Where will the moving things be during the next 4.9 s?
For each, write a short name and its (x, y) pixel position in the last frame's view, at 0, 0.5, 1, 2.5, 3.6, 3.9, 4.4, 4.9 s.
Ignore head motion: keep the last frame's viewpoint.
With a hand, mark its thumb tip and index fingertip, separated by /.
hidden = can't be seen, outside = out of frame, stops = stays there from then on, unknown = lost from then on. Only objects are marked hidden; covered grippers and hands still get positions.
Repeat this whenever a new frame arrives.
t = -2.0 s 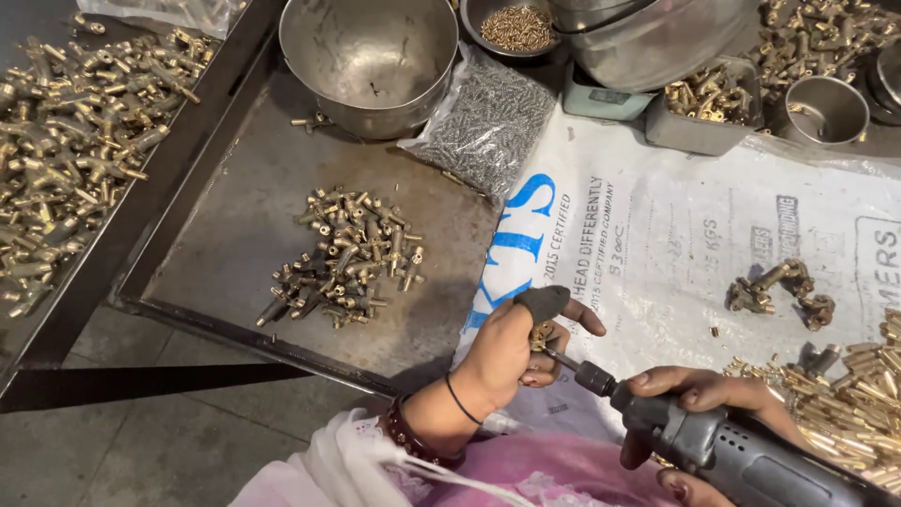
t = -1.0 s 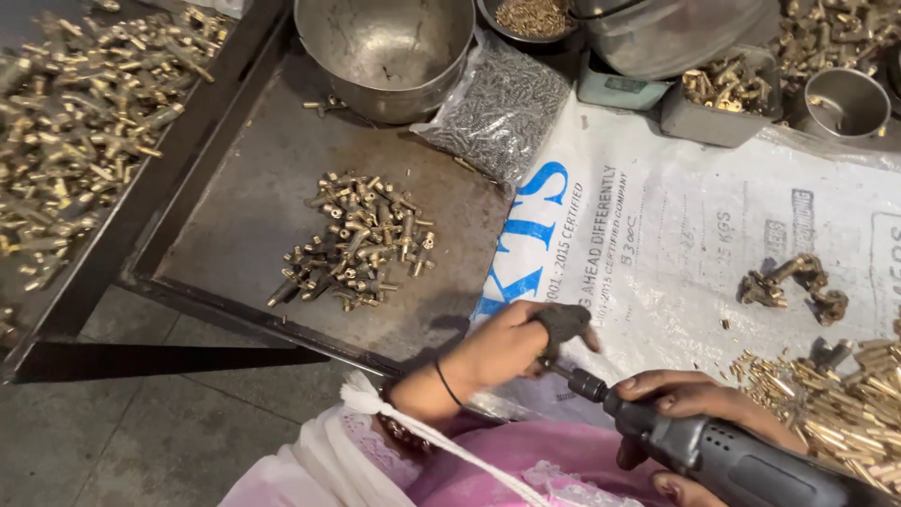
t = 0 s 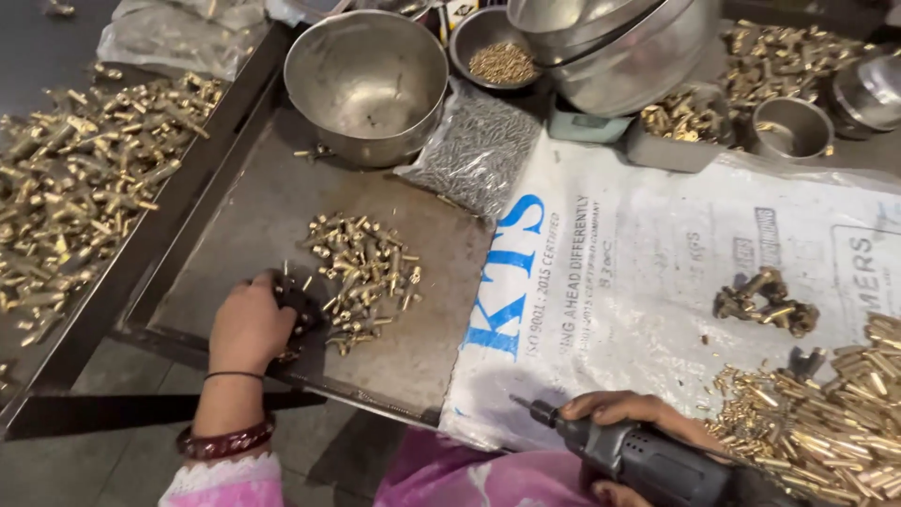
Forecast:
grey pneumatic screwdriver: (650, 459) (652, 481) outside (712, 502) outside outside outside outside
brass valve fitting: hidden hidden (307, 292) (548, 351) (543, 393) (534, 384) (543, 387) (559, 397)
left hand: (285, 313)/(276, 276) (307, 300)/(308, 269) (327, 333)/(320, 296) (564, 310)/(583, 354) (552, 359)/(585, 379) (553, 338)/(575, 377) (562, 341)/(586, 383) (568, 359)/(601, 379)
right hand: (595, 483)/(596, 420) (586, 495)/(590, 437) outside/(603, 459) (753, 503)/(689, 448) outside/(646, 505) outside/(676, 489) outside/(674, 489) outside/(713, 483)

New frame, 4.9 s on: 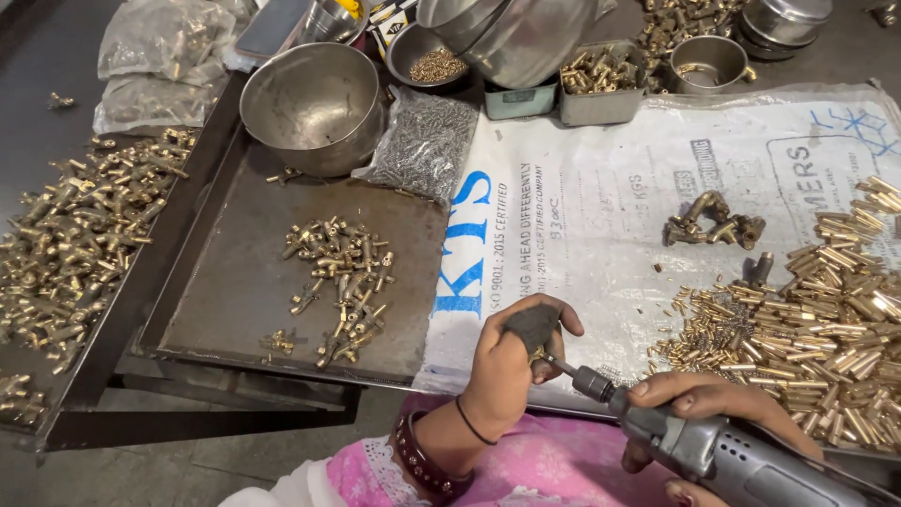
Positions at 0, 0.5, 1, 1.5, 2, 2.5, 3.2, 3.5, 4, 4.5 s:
grey pneumatic screwdriver: (732, 453) (723, 444) (688, 431) (683, 425) (716, 440) (669, 479) (644, 494) (652, 475) (648, 470) (647, 457)
brass valve fitting: hidden hidden hidden (392, 311) (531, 348) (531, 352) (532, 362) (422, 298) hidden hidden
brass valve fitting: hidden hidden hidden hidden hidden hidden hidden hidden (293, 240) (275, 269)
left hand: (541, 317)/(573, 330) (542, 323)/(568, 343) (296, 286)/(284, 261) (388, 311)/(391, 283) (542, 308)/(553, 350) (536, 312)/(553, 351) (543, 327)/(557, 359) (400, 285)/(419, 286) (294, 254)/(286, 229) (277, 293)/(265, 248)
right hand: (660, 467)/(677, 400) (653, 460)/(652, 392) (636, 449)/(634, 387) (639, 445)/(636, 379) (652, 461)/(657, 390) (657, 498)/(622, 442) (665, 484)/(613, 457) (652, 481)/(620, 445) (651, 474)/(615, 439) (655, 460)/(619, 434)

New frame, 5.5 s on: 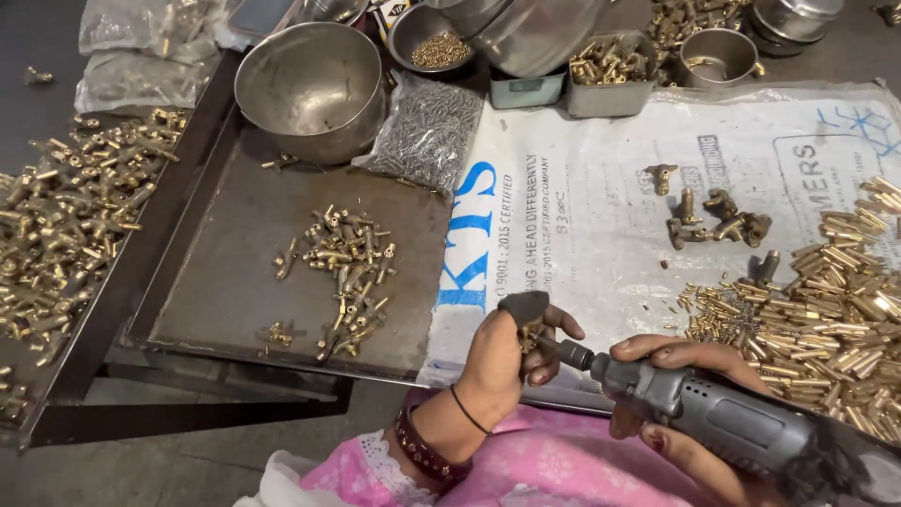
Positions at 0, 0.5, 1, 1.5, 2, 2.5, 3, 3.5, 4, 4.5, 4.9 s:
grey pneumatic screwdriver: (718, 411) (722, 419) (733, 411) (733, 414) (697, 410) (706, 415) (685, 434) (631, 482) (618, 489) (617, 492) (618, 483)
brass valve fitting: (529, 335) (519, 336) (526, 344) (261, 162) hidden hidden hidden hidden hidden hidden hidden
brass valve fitting: hidden hidden hidden hidden (278, 258) (518, 343) (511, 336) (516, 347) (520, 347) (524, 353) (516, 354)
left hand: (533, 291)/(565, 332) (520, 289)/(556, 326) (516, 301)/(550, 308) (272, 229)/(293, 191) (278, 264)/(280, 242) (529, 304)/(544, 338) (506, 290)/(540, 333) (521, 309)/(544, 336) (528, 313)/(548, 342) (533, 324)/(550, 346) (520, 313)/(541, 340)
right hand: (654, 431)/(664, 364) (653, 445)/(664, 376) (678, 440)/(675, 363) (675, 437)/(678, 369) (642, 436)/(647, 372) (643, 434)/(652, 370) (627, 452)/(640, 394) (638, 472)/(599, 446) (640, 498)/(592, 457) outside/(593, 462) (631, 489)/(593, 451)

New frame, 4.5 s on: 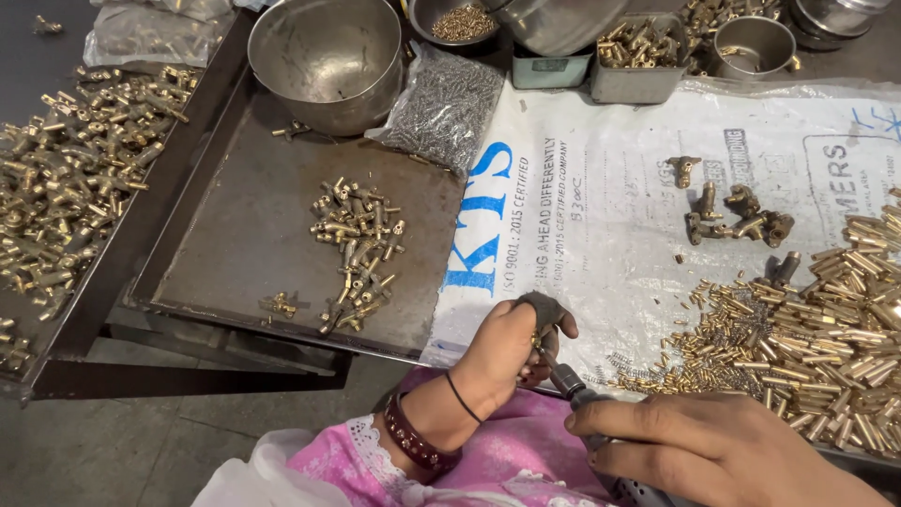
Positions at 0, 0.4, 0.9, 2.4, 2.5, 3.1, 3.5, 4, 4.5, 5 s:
grey pneumatic screwdriver: (633, 486) (634, 477) (632, 458) (781, 426) (769, 430) (741, 456) (687, 477) (807, 401) (786, 396) (722, 387)
left hand: (548, 310)/(565, 334) (535, 299)/(555, 327) (323, 207)/(308, 181) (564, 281)/(562, 316) (577, 282)/(595, 320) (563, 265)/(593, 318) (563, 277)/(589, 316) (539, 261)/(582, 283) (555, 281)/(583, 294) (334, 240)/(329, 216)
right hand: (653, 506)/(609, 454) (648, 483)/(609, 443) (649, 461)/(614, 440) (693, 438)/(720, 374) (692, 438)/(717, 375) (665, 451)/(692, 402) (691, 466)/(660, 442) (731, 421)/(737, 340) (710, 415)/(719, 343) (653, 415)/(665, 346)

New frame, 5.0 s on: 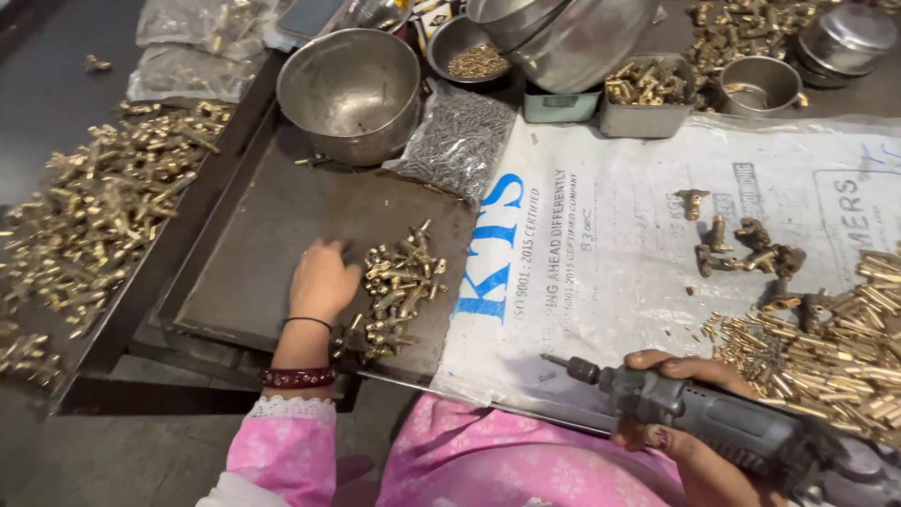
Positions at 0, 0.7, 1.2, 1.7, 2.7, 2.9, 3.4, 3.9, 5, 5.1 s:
grey pneumatic screwdriver: (725, 418) (725, 460) (752, 454) (773, 427) (746, 421) (711, 424) (719, 432) (758, 435) (726, 480) (730, 478)
brass valve fitting: hidden (372, 289) (549, 345) (543, 347) (237, 188) hidden hidden hidden hidden hidden
brass valve fitting: hidden hidden hidden hidden hidden hidden (373, 244) (521, 335) (549, 361) (545, 364)
left hand: (348, 261)/(344, 238) (363, 270)/(370, 276) (562, 307)/(574, 345) (540, 295)/(583, 332) (266, 213)/(284, 186) (378, 243)/(375, 216) (368, 256)/(372, 231) (521, 296)/(531, 315) (560, 326)/(595, 344) (560, 320)/(590, 345)
right hand: (657, 444)/(669, 375) (645, 466)/(656, 402) (673, 466)/(698, 400) (713, 451)/(710, 371) (693, 444)/(691, 375) (658, 450)/(656, 379) (644, 452)/(647, 392) (671, 448)/(690, 381) (653, 480)/(669, 432) (655, 478)/(667, 426)

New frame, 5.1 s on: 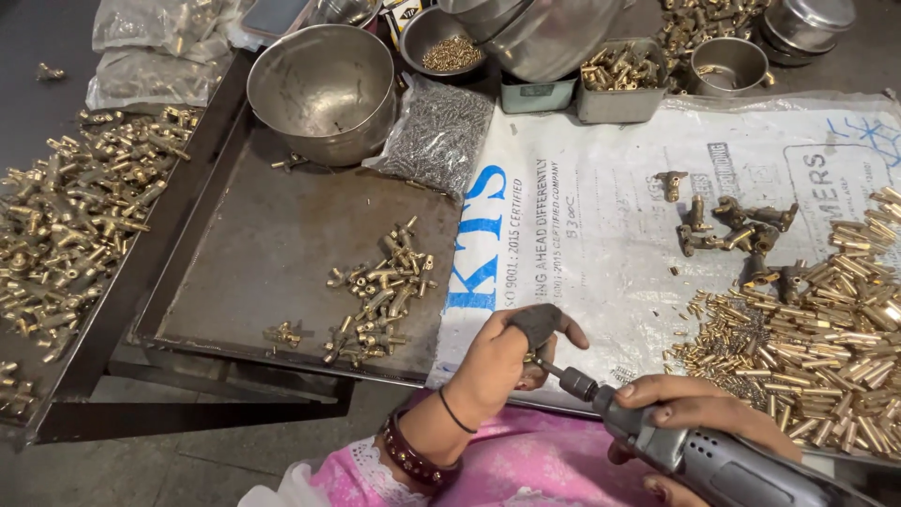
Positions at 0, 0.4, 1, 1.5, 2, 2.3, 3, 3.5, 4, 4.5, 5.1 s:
grey pneumatic screwdriver: (715, 459) (692, 450) (673, 453) (688, 446) (739, 439) (723, 451) (756, 383) (743, 387) (711, 389) (738, 409) (724, 444)
brass valve fitting: hidden hidden (416, 243) (413, 239) (547, 343) (535, 335) (550, 340) (425, 264) hidden hidden hidden
brass valve fitting: hidden hidden hidden hidden hidden hidden hidden hidden (340, 268) (531, 354) (527, 344)
left hand: (543, 315)/(574, 338) (285, 221)/(310, 181) (418, 253)/(402, 249) (409, 211)/(420, 218) (557, 305)/(564, 344) (536, 288)/(563, 334) (535, 319)/(558, 308) (382, 257)/(404, 238) (331, 284)/(337, 253) (546, 314)/(560, 346) (530, 302)/(561, 332)
right hand: (644, 465)/(652, 413) (637, 458)/(643, 403) (617, 463)/(626, 414) (631, 454)/(636, 403) (666, 454)/(682, 386) (653, 460)/(668, 396) (710, 390)/(688, 338) (695, 396)/(681, 342) (663, 413)/(657, 353) (675, 433)/(683, 363) (648, 456)/(666, 398)

